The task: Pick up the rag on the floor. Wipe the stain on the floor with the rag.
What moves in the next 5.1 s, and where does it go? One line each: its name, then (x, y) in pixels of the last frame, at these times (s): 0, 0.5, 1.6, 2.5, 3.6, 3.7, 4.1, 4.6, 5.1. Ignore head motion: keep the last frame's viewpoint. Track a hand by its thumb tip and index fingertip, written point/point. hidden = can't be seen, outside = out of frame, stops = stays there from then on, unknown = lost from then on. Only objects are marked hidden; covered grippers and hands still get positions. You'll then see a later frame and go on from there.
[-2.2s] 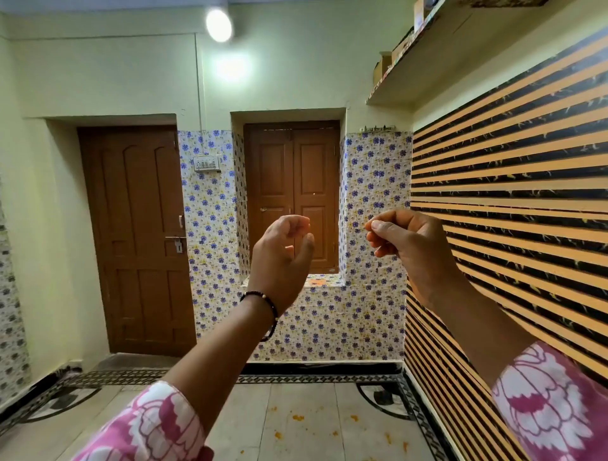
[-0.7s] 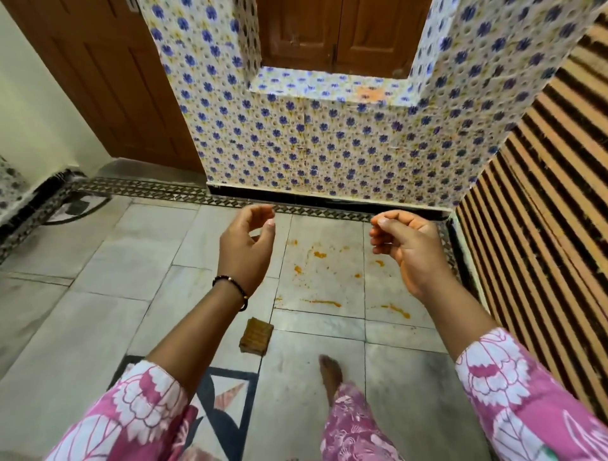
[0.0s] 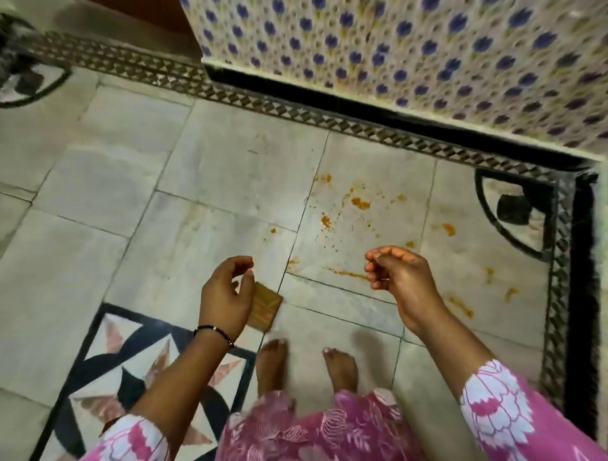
folded mustard-brown rag: (261, 307) (261, 307) (272, 280) (323, 287) (326, 274) (313, 259) (324, 281) (312, 291) (310, 294)
left hand: (248, 269)/(254, 258) (248, 272)/(250, 269) (240, 288)/(232, 275) (286, 284)/(278, 265) (285, 287)/(276, 264) (286, 287)/(273, 263) (286, 287)/(266, 262) (285, 287)/(268, 262) (296, 279)/(293, 258)
right hand: (375, 258)/(366, 260) (248, 319)/(255, 295) (260, 292)/(263, 267) (306, 292)/(316, 273) (309, 279)/(316, 261) (296, 267)/(301, 249) (314, 292)/(311, 272) (303, 301)/(298, 283) (298, 298)/(299, 281)

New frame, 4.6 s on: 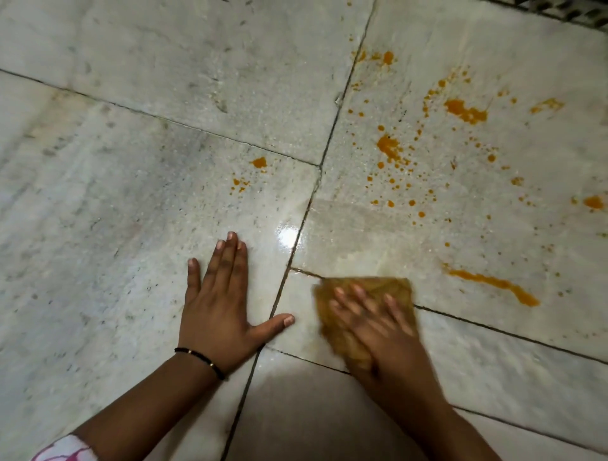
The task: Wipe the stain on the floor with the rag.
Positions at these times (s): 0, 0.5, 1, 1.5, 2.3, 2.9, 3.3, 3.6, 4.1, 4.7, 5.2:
folded mustard-brown rag: (367, 322) (362, 329) (420, 275) (522, 312) (491, 300) (459, 254) (494, 290) (425, 269) (458, 233) (453, 231) (510, 270)
left hand: (293, 310)/(243, 242) (333, 285)/(317, 225) (345, 314)/(334, 253) (346, 314)/(337, 252) (345, 314)/(337, 254) (346, 312)/(339, 252) (344, 312)/(335, 251) stops
right hand: (345, 351)/(329, 298) (330, 344)/(330, 293) (379, 285)/(399, 247) (479, 295)/(517, 275) (445, 296)/(469, 261) (413, 253)/(442, 219) (449, 283)/(479, 250) (383, 278)/(398, 237) (412, 233)/(445, 200) (391, 241)/(439, 198) (459, 262)/(496, 234)

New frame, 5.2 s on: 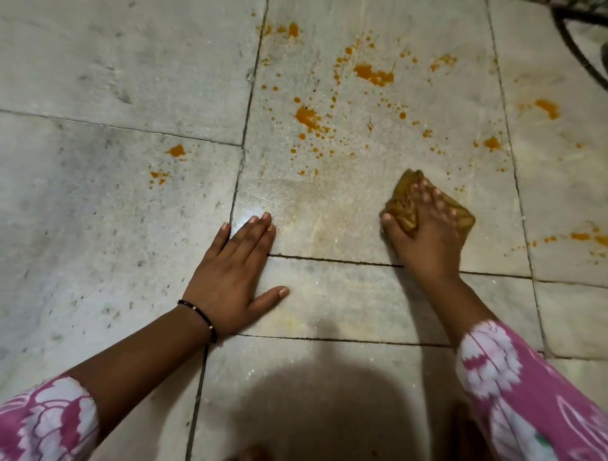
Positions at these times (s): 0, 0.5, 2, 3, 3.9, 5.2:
folded mustard-brown rag: (428, 213) (460, 291) (340, 175) (340, 183) (299, 266) (201, 229)
left hand: (286, 283)/(271, 229) (287, 283)/(271, 229) (288, 284)/(272, 228) (237, 296)/(205, 241) (238, 289)/(206, 240) (155, 251)/(104, 224)
right hand: (385, 214)/(415, 183) (416, 296)/(447, 258) (302, 188)/(314, 150) (307, 197)/(316, 159) (253, 287)/(262, 238) (179, 269)/(156, 225)

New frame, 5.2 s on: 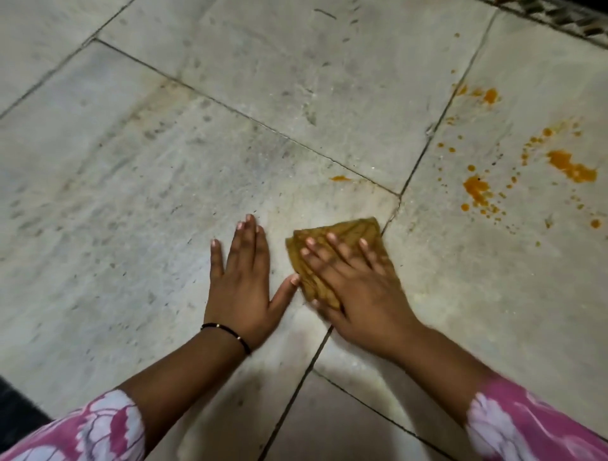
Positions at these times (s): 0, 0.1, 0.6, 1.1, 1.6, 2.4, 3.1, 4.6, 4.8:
folded mustard-brown rag: (341, 266) (319, 222) (385, 265) (429, 273) (384, 277) (408, 207) (453, 212) (471, 317) (554, 311)
left hand: (294, 269)/(259, 224) (296, 272)/(259, 226) (309, 282)/(270, 227) (309, 282)/(271, 226) (306, 281)/(270, 227) (307, 279)/(270, 228) (307, 280)/(271, 228) (387, 275)/(390, 207) (387, 274)/(389, 206)
right hand: (309, 296)/(302, 244) (292, 251)/(285, 201) (344, 289)/(349, 234) (396, 303)/(401, 243) (351, 297)/(354, 249) (389, 227)/(380, 185) (419, 231)/(424, 186) (439, 335)/(440, 284) (515, 322)/(531, 279)

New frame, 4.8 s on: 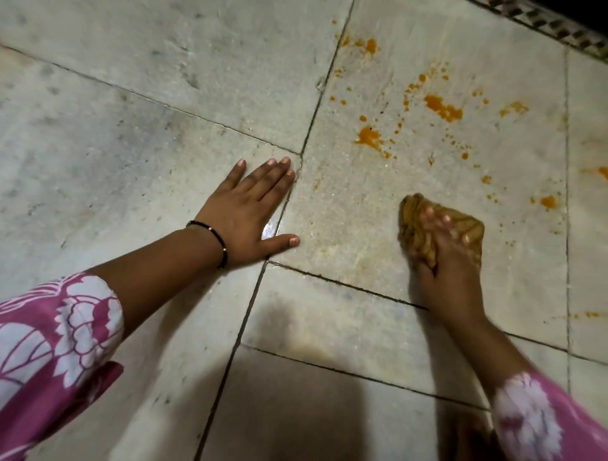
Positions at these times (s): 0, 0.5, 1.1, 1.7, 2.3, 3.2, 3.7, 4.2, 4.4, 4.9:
folded mustard-brown rag: (441, 236) (414, 240) (381, 209) (348, 201) (362, 238) (422, 175) (423, 273) (476, 234) (491, 291) (470, 224)
left hand: (299, 234)/(291, 167) (298, 235)/(290, 170) (300, 233)/(287, 170) (299, 235)/(270, 163) (301, 236)/(272, 163) (322, 223)/(331, 137) (394, 202)/(374, 135) (434, 238)/(424, 190) (429, 237)/(424, 189) (428, 238)/(425, 189)
right hand: (414, 252)/(422, 212) (394, 260)/(390, 220) (360, 231)/(358, 193) (334, 227)/(323, 190) (345, 275)/(332, 234) (412, 198)/(394, 162) (412, 307)/(388, 271) (446, 266)/(455, 212) (477, 326)/(463, 275) (446, 257)/(444, 207)

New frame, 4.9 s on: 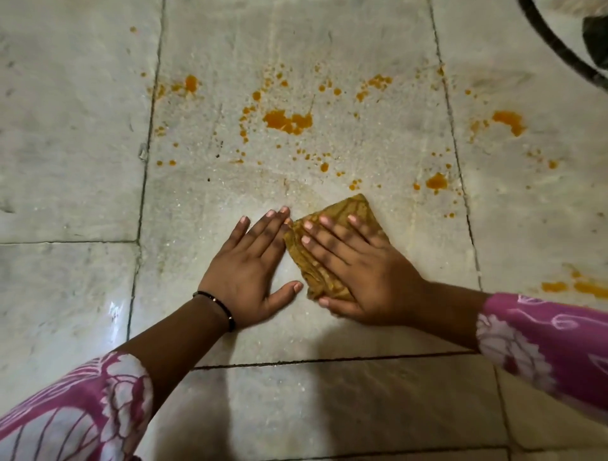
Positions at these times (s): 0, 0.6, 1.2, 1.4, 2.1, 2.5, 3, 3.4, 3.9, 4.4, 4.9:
folded mustard-brown rag: (339, 248) (365, 213) (362, 230) (435, 252) (451, 224) (387, 259) (396, 213) (421, 264) (289, 266) (150, 206) (206, 264)
left hand: (299, 278)/(288, 221) (299, 278)/(286, 221) (299, 278)/(287, 220) (299, 279)/(286, 220) (300, 279)/(288, 221) (301, 278)/(288, 221) (302, 278)/(288, 221) (302, 280)/(291, 223) (121, 284)/(169, 218) (73, 182)/(70, 145) (110, 219)/(119, 183)
right hand: (319, 295)/(308, 237) (336, 241)/(342, 198) (335, 263)/(338, 219) (409, 276)/(411, 230) (424, 254)/(423, 209) (363, 295)/(360, 244) (363, 246)/(366, 192) (410, 306)/(390, 252) (289, 318)/(252, 264) (120, 226)/(116, 166) (161, 289)/(179, 235)

